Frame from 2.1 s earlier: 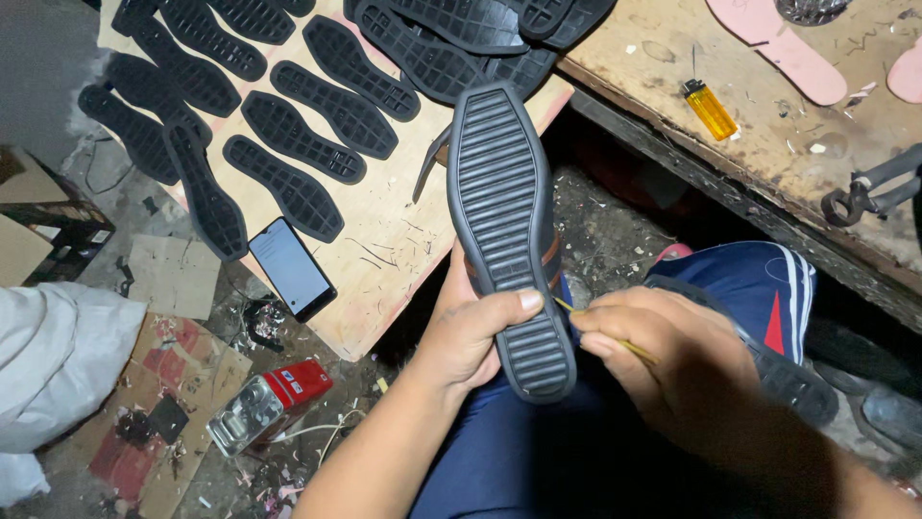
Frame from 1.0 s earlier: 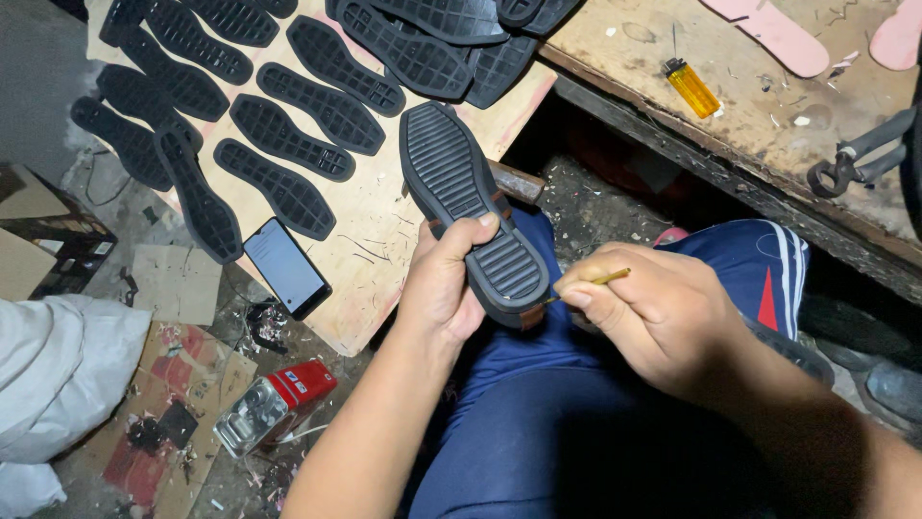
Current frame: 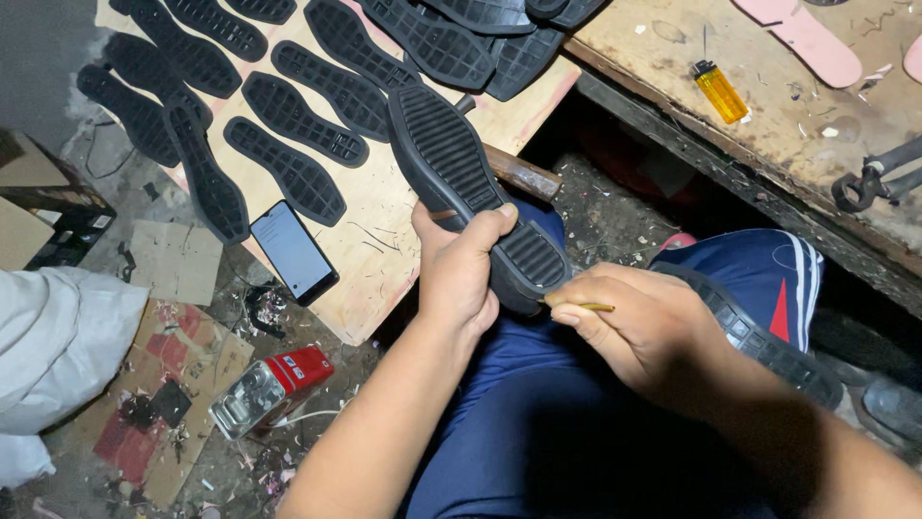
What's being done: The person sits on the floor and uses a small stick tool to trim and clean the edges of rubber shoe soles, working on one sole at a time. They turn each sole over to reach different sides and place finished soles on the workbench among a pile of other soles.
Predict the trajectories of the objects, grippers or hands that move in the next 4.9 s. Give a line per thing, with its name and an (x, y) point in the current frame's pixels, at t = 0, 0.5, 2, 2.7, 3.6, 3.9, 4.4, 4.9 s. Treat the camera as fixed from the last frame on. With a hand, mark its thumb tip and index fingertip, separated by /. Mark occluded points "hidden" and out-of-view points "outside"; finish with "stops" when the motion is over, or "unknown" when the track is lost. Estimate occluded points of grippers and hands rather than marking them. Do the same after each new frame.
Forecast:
black shoe with ribbed sole and brown strap: (473, 196) (474, 187) (504, 225) (538, 237) (494, 260) (496, 260) (495, 260) (508, 254)
thin yellow stick tool: (579, 304) (548, 289) (618, 281) (596, 250) (534, 286) (534, 284) (540, 278) (594, 256)
left hand: (508, 213)/(468, 182) (524, 219)/(458, 182) (516, 277)/(509, 197) (536, 304)/(513, 206) (504, 243)/(493, 200) (508, 241)/(491, 205) (504, 236)/(490, 204) (537, 253)/(522, 214)
right hand: (562, 320)/(558, 305) (532, 299)/(527, 281) (607, 280)/(601, 268) (551, 271)/(554, 210) (513, 315)/(542, 218) (514, 314)/(541, 220) (520, 313)/(533, 216) (609, 275)/(602, 257)

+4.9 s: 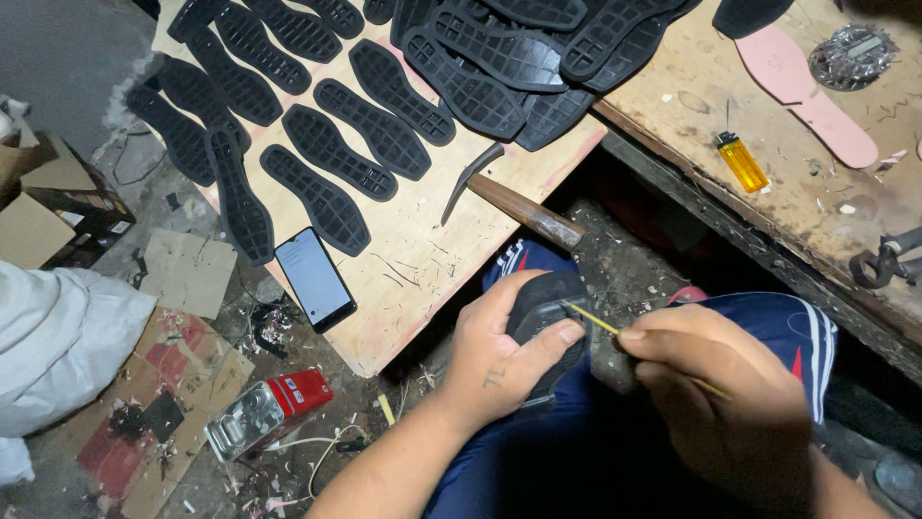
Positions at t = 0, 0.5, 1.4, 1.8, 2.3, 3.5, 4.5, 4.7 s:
black shoe with ribbed sole and brown strap: (545, 329) (550, 329) (546, 331) (542, 333) (505, 317) (463, 304) (448, 287) (449, 286)
thin yellow stick tool: (634, 343) (598, 332) (622, 328) (616, 324) (572, 315) (516, 332) (513, 331) (537, 308)
left hand: (574, 332)/(560, 289) (578, 330)/(565, 284) (571, 331)/(555, 287) (566, 328)/(550, 285) (505, 306)/(490, 266) (433, 279)/(427, 252) (384, 241)/(396, 232) (386, 234)/(397, 224)
right hand: (648, 364)/(643, 345) (617, 356)/(611, 336) (628, 349)/(624, 326) (627, 352)/(629, 333) (592, 375)/(597, 334) (531, 382)/(518, 354) (525, 360)/(526, 351) (538, 317)/(525, 302)

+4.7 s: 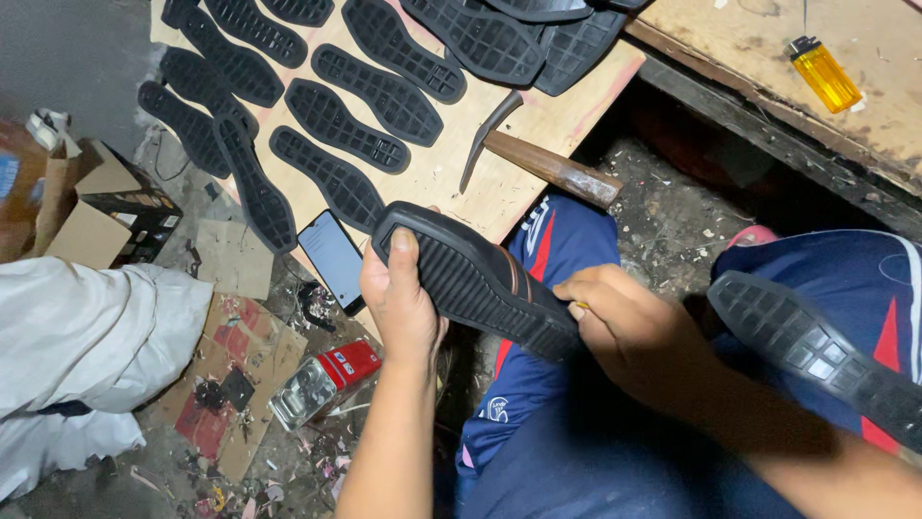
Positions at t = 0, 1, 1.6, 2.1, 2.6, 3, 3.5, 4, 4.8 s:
black shoe with ribbed sole and brown strap: (477, 283) (714, 304) (704, 303) (709, 298) (702, 298) (712, 320) (714, 343) (745, 348) (737, 343)
thin yellow stick tool: (579, 304) (863, 270) hidden hidden hidden (866, 313) (886, 354) (907, 367) (768, 379)
left hand: (401, 232)/(413, 217) (640, 373)/(626, 272) (624, 327)/(636, 282) (626, 323)/(633, 278) (621, 325)/(627, 282) (622, 367)/(629, 320) (626, 370)/(637, 333) (745, 376)/(703, 309) (730, 368)/(695, 308)
right hand: (580, 315)/(565, 297) (815, 273)/(800, 265) (829, 291)/(821, 308) (826, 287)/(817, 305) (826, 291)/(813, 305) (837, 319)/(815, 299) (833, 366)/(828, 327) (847, 376)/(841, 336) (760, 391)/(755, 369)

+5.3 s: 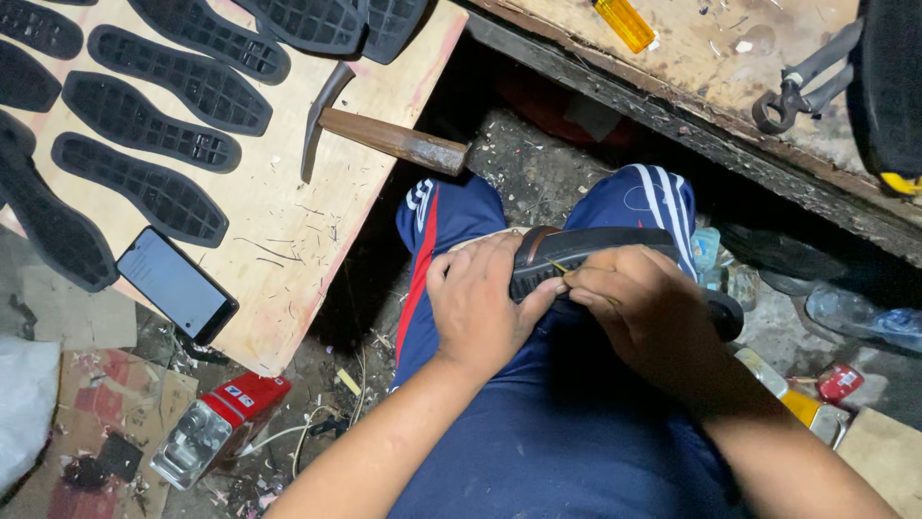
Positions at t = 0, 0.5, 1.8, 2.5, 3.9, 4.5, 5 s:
black shoe with ribbed sole and brown strap: (562, 259) (566, 266) (572, 289) (572, 283) (583, 285) (573, 305) (562, 304)
thin yellow stick tool: (579, 278) (599, 287) (700, 286) (655, 289) hidden (693, 307) (653, 328)
left hand: (559, 284)/(519, 235) (570, 290)/(522, 241) (572, 304)/(578, 247) (621, 301)/(567, 238) (629, 299)/(593, 240) (636, 356)/(621, 281) (628, 338)/(611, 287)
right hand: (579, 296)/(575, 283) (593, 296)/(586, 284) (662, 289)/(668, 261) (656, 312)/(648, 296) (736, 280)/(723, 265) (641, 333)/(664, 288) (682, 377)/(677, 345)

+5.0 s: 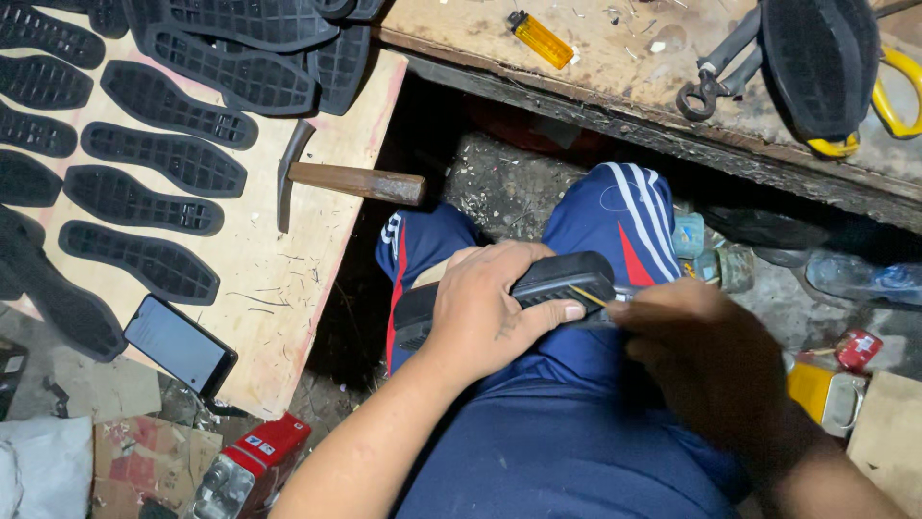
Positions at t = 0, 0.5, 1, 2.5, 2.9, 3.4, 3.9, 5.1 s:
black shoe with ribbed sole and brown strap: (511, 293) (515, 295) (510, 293) (432, 282) (422, 287) (418, 288) (414, 272) (406, 263)
thin yellow stick tool: (602, 303) (570, 314) (590, 305) hidden (565, 313) (467, 335) (474, 341) (515, 265)
left hand: (576, 314)/(555, 270) (573, 315)/(558, 276) (572, 314)/(552, 271) (325, 224)/(371, 211) (313, 243)/(357, 217) (337, 259)/(370, 231) (315, 250)/(347, 213) (307, 230)/(334, 226)
right hand: (636, 345)/(626, 315) (587, 347)/(580, 318) (608, 347)/(607, 323) (604, 340)/(590, 309) (569, 369)/(549, 338) (472, 392)/(449, 349) (473, 396)/(457, 353) (485, 279)/(473, 256)

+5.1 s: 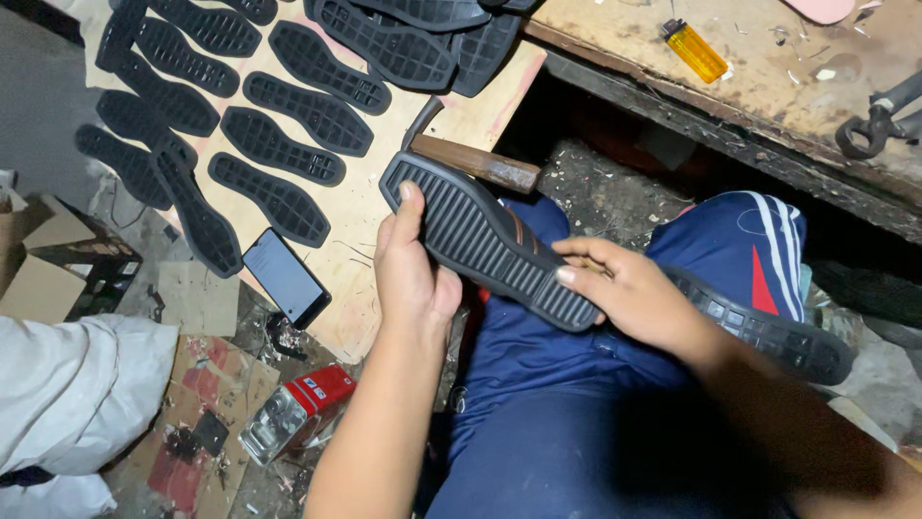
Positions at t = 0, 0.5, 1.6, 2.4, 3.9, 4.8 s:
black shoe with ribbed sole and brown strap: (487, 241) (487, 235) (488, 234) (466, 255) (490, 265) (504, 277)
thin yellow stick tool: (594, 268) (557, 245) (557, 245) (607, 331) (561, 316) (628, 330)
left hand: (407, 188)/(430, 190) (406, 185)/(409, 208) (444, 207)/(441, 195) (485, 282)/(484, 226) (527, 311)/(507, 221) (460, 306)/(505, 255)
right hand: (560, 275)/(550, 251) (533, 290)/(545, 223) (538, 291)/(543, 234) (570, 351)/(576, 280) (581, 373)/(567, 337) (583, 380)/(593, 292)

